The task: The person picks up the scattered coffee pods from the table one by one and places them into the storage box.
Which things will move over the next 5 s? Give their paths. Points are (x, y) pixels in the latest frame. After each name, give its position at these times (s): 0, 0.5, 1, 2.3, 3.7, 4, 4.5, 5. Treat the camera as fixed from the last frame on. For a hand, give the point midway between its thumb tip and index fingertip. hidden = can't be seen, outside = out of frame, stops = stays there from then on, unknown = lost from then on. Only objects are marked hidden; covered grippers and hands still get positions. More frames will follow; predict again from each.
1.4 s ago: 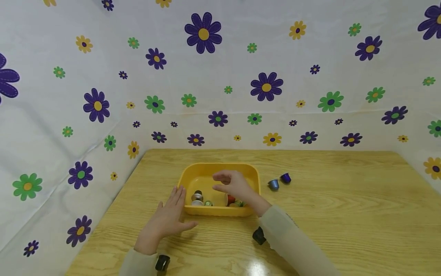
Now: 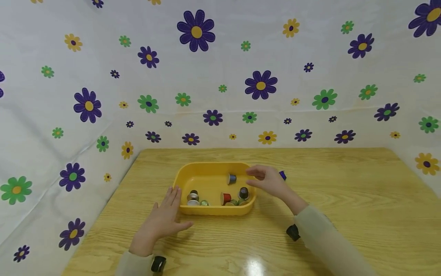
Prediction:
right hand: (238, 174) (254, 171) (262, 166) (270, 174) (272, 176) stops

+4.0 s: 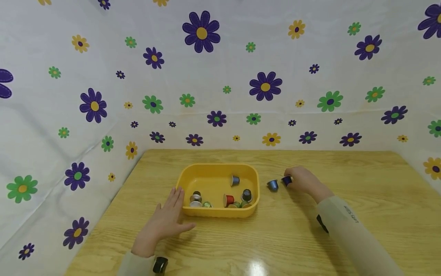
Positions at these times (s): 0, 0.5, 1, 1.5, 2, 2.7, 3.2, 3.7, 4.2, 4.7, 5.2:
dark purple coffee pod: (287, 180) (287, 181) (286, 180) (280, 169) (269, 163) (250, 169) (238, 172) (232, 188) stops
right hand: (276, 178) (276, 180) (276, 180) (269, 170) (260, 165) (243, 169) (232, 172) (231, 173) (238, 170) (252, 169) (257, 174)

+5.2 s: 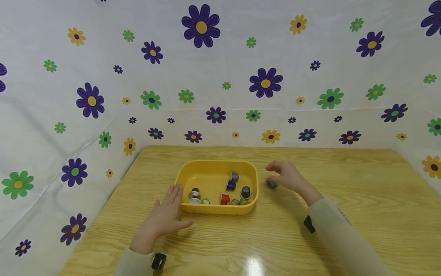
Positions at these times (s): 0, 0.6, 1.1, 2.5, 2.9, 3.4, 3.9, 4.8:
light blue coffee pod: (271, 183) (271, 182) (271, 182) (270, 180) (268, 173) (264, 172) (243, 171) (214, 174)
right hand: (256, 171) (260, 178) (261, 180) (258, 180) (257, 172) (252, 171) (233, 171) (205, 173)

